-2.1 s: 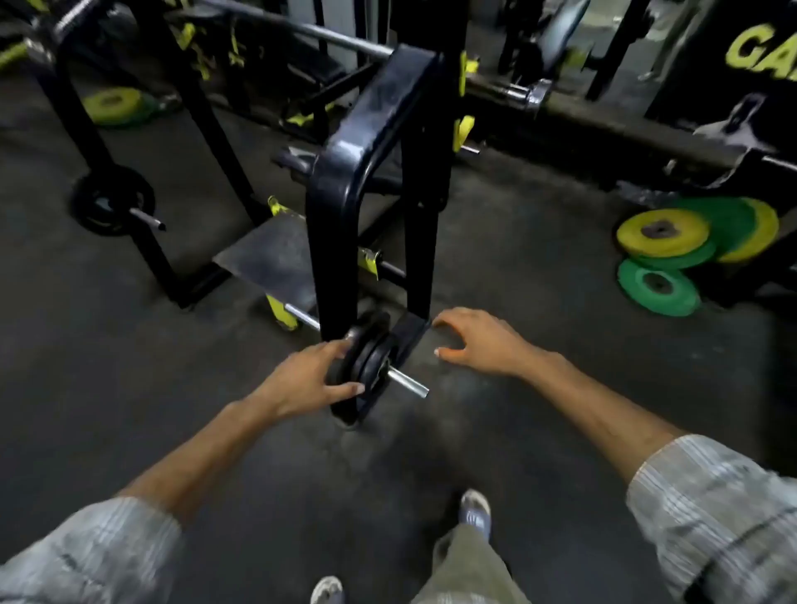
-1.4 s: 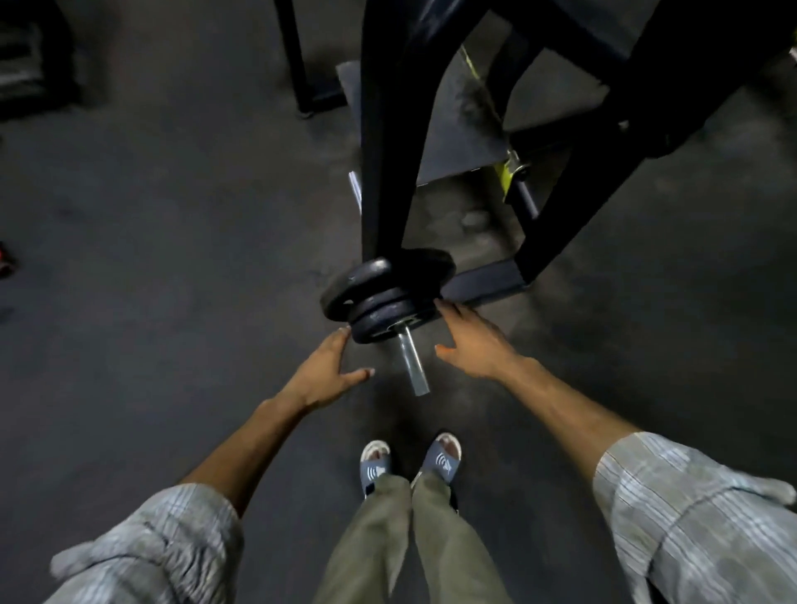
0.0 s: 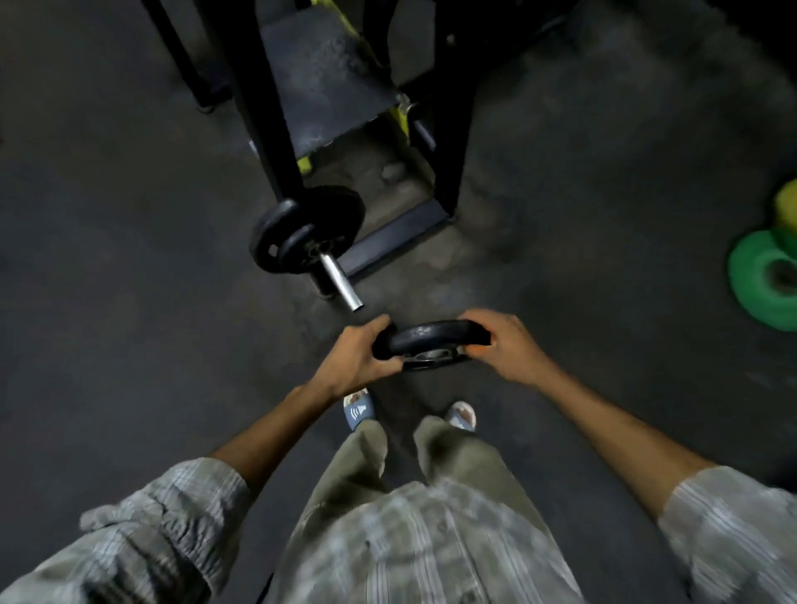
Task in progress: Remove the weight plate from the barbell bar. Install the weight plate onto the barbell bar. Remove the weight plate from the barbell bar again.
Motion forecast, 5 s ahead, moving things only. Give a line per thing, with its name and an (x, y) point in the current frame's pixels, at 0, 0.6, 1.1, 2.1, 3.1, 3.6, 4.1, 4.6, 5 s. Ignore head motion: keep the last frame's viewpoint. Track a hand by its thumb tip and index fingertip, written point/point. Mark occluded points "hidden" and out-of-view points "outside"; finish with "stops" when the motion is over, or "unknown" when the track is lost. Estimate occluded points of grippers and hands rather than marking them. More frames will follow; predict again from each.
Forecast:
small black weight plate: (431, 342) outside outside outside outside stops
left hand: (400, 361)/(389, 345) outside outside outside outside outside (581, 367)/(522, 327) (396, 352)/(361, 335) (322, 300)/(298, 292)
right hand: (467, 351)/(462, 330) outside outside outside outside outside (696, 274)/(644, 180) (445, 291)/(415, 252) (360, 256)/(344, 228)

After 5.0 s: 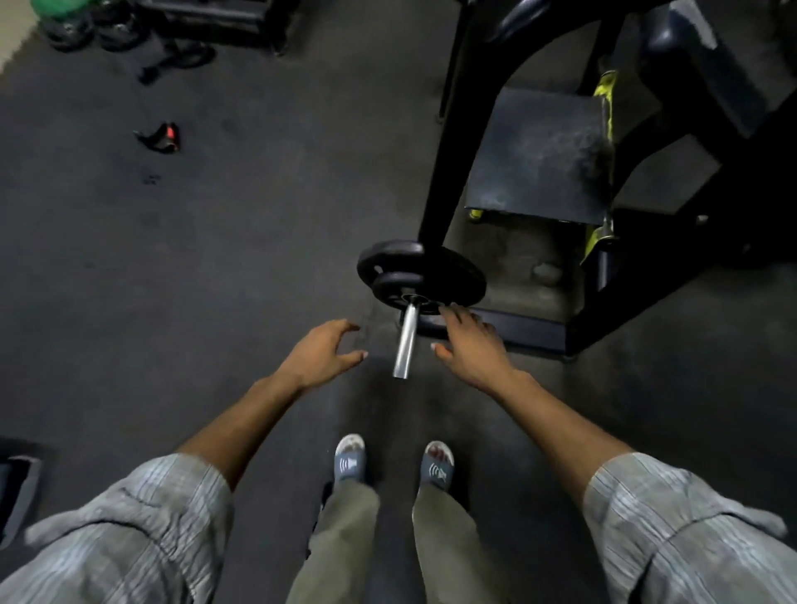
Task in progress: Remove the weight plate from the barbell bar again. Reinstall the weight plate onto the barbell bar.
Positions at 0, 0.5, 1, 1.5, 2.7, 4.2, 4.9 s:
small black weight plate: (408, 290) (413, 290) (399, 355) (400, 477) hidden hidden hidden
left hand: (366, 355)/(357, 328) (386, 308)/(380, 278) (367, 361)/(367, 343) (352, 475)/(363, 449) unknown
right hand: (434, 345)/(444, 308) (437, 312)/(450, 286) (427, 374)/(430, 349) (440, 508)/(454, 474) unknown

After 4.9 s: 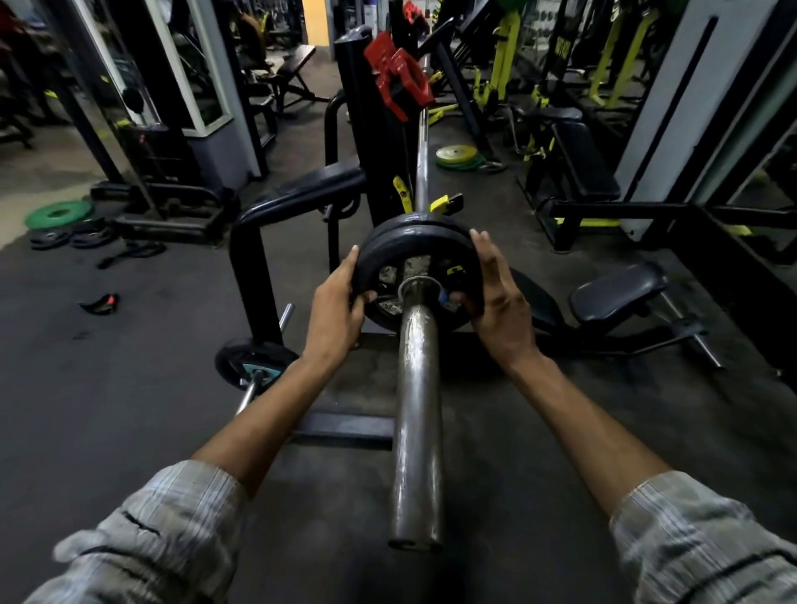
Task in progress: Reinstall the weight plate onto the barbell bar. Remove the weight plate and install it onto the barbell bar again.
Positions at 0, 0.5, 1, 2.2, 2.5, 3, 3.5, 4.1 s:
small black weight plate: (418, 279) (417, 283) (401, 282) hidden hidden hidden hidden hidden
left hand: (368, 295)/(354, 243) (375, 302)/(354, 252) (198, 278)/(176, 214) (55, 268)/(57, 243) (84, 228)/(88, 210) (129, 161)/(138, 149) (207, 130)/(216, 124) (279, 114)/(295, 113)
right hand: (458, 289)/(481, 231) (459, 298)/(475, 235) (271, 237)/(280, 166) (96, 260)/(119, 240) (116, 223)/(136, 209) (151, 164)/(170, 157) (218, 128)/(234, 126) (281, 119)/(297, 122)

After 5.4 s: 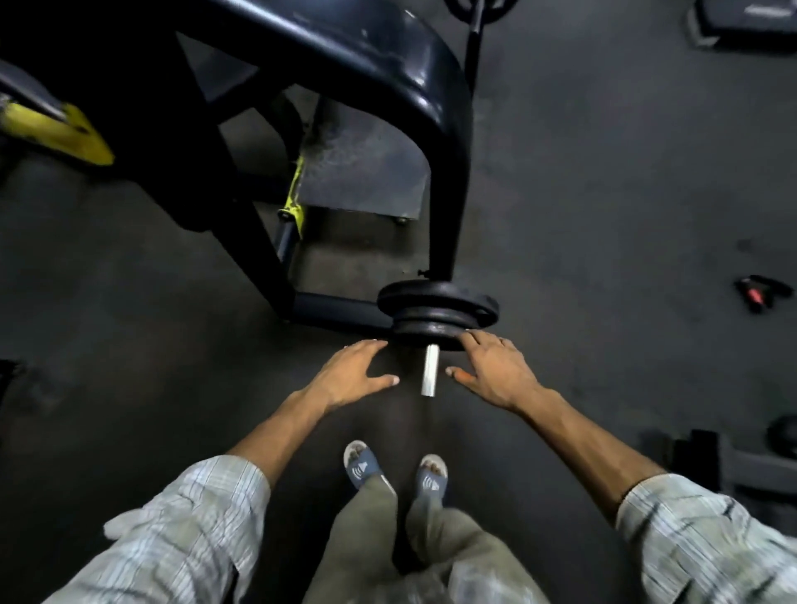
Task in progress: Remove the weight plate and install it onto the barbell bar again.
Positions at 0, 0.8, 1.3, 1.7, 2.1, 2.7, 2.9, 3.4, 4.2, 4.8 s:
small black weight plate: (432, 334) (429, 340) (423, 401) (371, 468) outside outside outside outside outside outside
left hand: (397, 378)/(383, 338) (407, 354)/(401, 331) (398, 412)/(398, 393) (333, 494)/(332, 472) outside outside outside outside outside outside
right hand: (448, 370)/(459, 339) (450, 356)/(464, 334) (448, 415)/(451, 399) (401, 485)/(403, 464) outside outside outside outside outside outside

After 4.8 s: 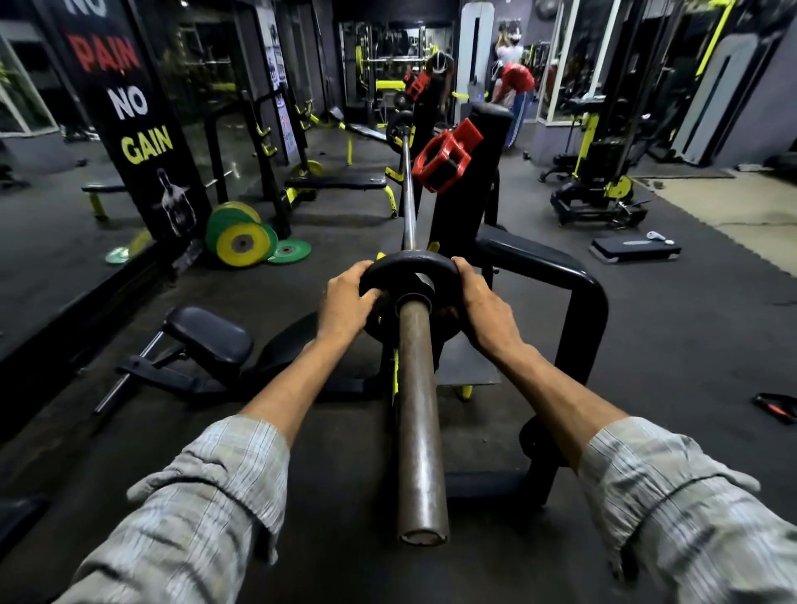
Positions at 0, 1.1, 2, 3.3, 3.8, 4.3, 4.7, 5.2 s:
small black weight plate: (574, 441) (574, 441) (574, 441) (615, 535) outside outside (441, 565) (419, 521)
left hand: (381, 293)/(376, 266) (659, 467)/(627, 421) (572, 450)/(548, 427) (610, 542)/(601, 532) outside outside (363, 595)/(350, 510) (338, 554)/(321, 482)
right hand: (442, 308)/(452, 258) (686, 489)/(676, 436) (614, 446)/(609, 423) (648, 535)/(631, 516) outside/(634, 570) outside (492, 569)/(468, 507) (474, 527)/(480, 435)

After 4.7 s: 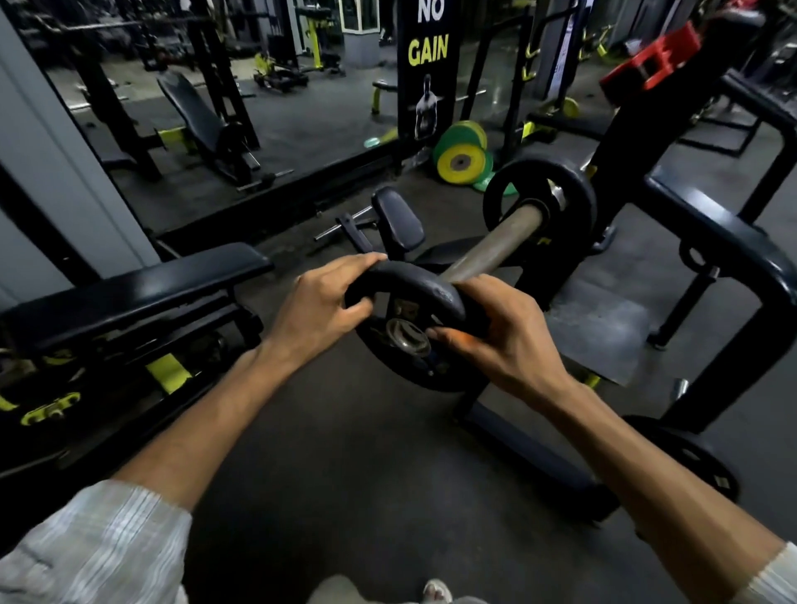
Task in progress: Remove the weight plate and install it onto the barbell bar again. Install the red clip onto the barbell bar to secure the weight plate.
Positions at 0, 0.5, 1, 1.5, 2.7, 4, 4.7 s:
small black weight plate: (415, 326) (421, 309) (452, 282) (520, 219) (525, 212) stops
red barbell clip: (650, 65) (650, 65) (650, 65) (650, 65) (650, 65) (525, 128) (394, 314)
left hand: (364, 301)/(380, 254) (369, 296)/(379, 249) (401, 273)/(415, 223) (466, 214)/(484, 171) (546, 94)/(553, 81) (510, 95)/(521, 116) (366, 300)/(391, 283)
right hand: (435, 332)/(446, 297) (454, 338)/(482, 261) (495, 326)/(516, 246) (555, 257)/(582, 184) (628, 107)/(664, 71) (541, 113)/(560, 78) (392, 334)/(412, 264)

